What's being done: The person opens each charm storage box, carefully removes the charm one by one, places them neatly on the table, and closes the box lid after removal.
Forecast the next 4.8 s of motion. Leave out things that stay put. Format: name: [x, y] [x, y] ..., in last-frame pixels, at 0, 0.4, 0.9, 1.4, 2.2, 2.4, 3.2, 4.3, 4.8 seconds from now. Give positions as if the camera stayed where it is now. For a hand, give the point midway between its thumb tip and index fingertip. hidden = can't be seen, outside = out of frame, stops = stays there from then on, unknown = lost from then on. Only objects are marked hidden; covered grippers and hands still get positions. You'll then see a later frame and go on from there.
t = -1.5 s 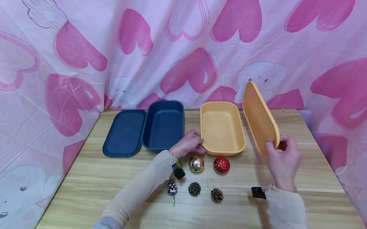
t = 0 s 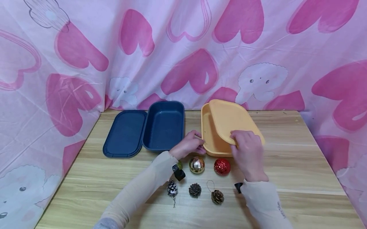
yellow plastic lid: [235, 122] [231, 124] [226, 125] [224, 126] stops
left hand: [205, 140] [205, 140] [204, 140] [204, 139] [205, 138] [205, 139] [205, 139] [204, 139] [184, 142]
right hand: [234, 139] [224, 144] [216, 148] [214, 150] [214, 152] [214, 152] [248, 138] [243, 142] [243, 143]

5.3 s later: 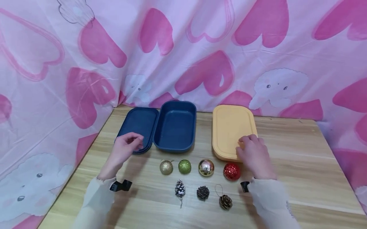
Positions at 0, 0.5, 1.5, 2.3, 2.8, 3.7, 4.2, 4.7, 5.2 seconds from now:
dark blue plastic lid: [138, 128] [138, 128] [138, 128] [135, 130] [132, 129] [132, 126] [134, 123] [136, 119] [141, 115]
left hand: [143, 139] [118, 144] [114, 151] [113, 145] [115, 143] [114, 140] [116, 138] [120, 134] [124, 133]
right hand: [241, 145] [210, 142] [193, 145] stops

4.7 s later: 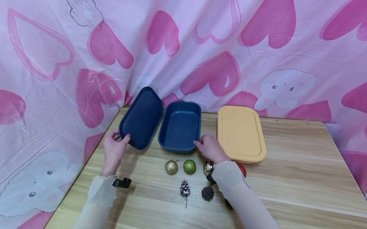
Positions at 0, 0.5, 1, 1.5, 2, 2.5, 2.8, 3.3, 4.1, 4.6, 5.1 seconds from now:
dark blue plastic lid: [142, 118] [147, 115] [156, 112] [167, 112] [173, 116] [178, 119] [179, 120] [180, 121] [181, 123] stops
left hand: [126, 134] [130, 133] [138, 130] [152, 129] [169, 131] [181, 138] [184, 140] [189, 142] [191, 146] stops
right hand: [198, 147] [198, 147] [198, 147] [198, 147] [198, 146] [198, 146] [198, 146] [201, 143] [199, 138] stops

